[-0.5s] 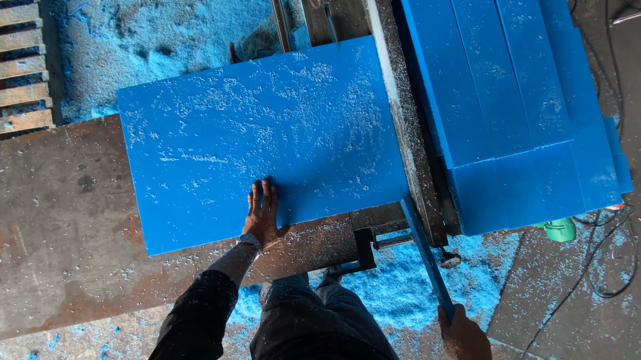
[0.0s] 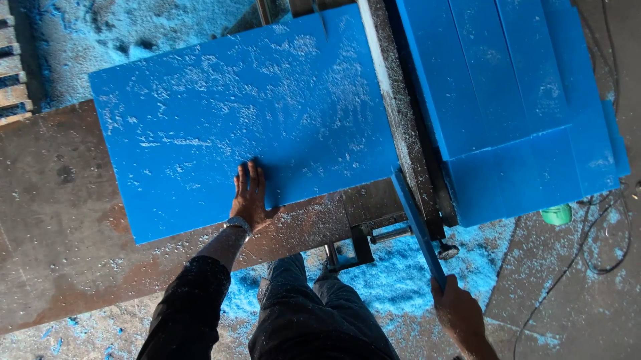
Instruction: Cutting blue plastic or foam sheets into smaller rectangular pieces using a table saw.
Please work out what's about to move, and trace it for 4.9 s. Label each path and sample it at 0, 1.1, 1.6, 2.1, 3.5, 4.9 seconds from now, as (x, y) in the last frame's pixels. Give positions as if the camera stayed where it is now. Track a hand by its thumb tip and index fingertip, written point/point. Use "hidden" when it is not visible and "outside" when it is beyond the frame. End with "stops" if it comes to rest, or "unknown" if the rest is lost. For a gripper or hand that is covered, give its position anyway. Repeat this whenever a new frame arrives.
large blue plastic sheet: (245, 125) (227, 89) (213, 68) (200, 60) (174, 18) (167, 1)
narrow blue push stick: (419, 230) (404, 181) (396, 155) (396, 146) (265, 48) (233, 116)
left hand: (284, 205)/(260, 170) (270, 167)/(246, 131) (262, 152)/(236, 116) (261, 143)/(235, 105) (226, 87)/(211, 65) (218, 64)/(198, 14)
right hand: (432, 286)/(445, 297) (421, 234)/(434, 236) (418, 207)/(435, 202) (418, 196)/(434, 202) (289, 105)/(301, 108) outside

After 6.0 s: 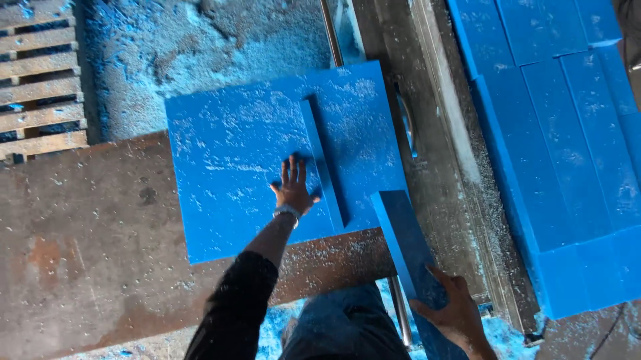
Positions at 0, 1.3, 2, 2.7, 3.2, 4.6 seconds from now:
large blue plastic sheet: (285, 160) (264, 221) stops
cut blue rectangular strip: (421, 280) (603, 263) (594, 110) (589, 104) (591, 101) (591, 48)
left hand: (319, 195)/(301, 159) (451, 237)/(445, 217) (501, 170)/(475, 144) (483, 133)/(449, 119) (486, 129)/(457, 115) (454, 135)/(441, 111)
right hand: (411, 300)/(429, 265) (574, 257)/(592, 228) (570, 119)/(589, 93) (573, 124)/(596, 104) (579, 119)/(606, 101) (398, 3)/outside

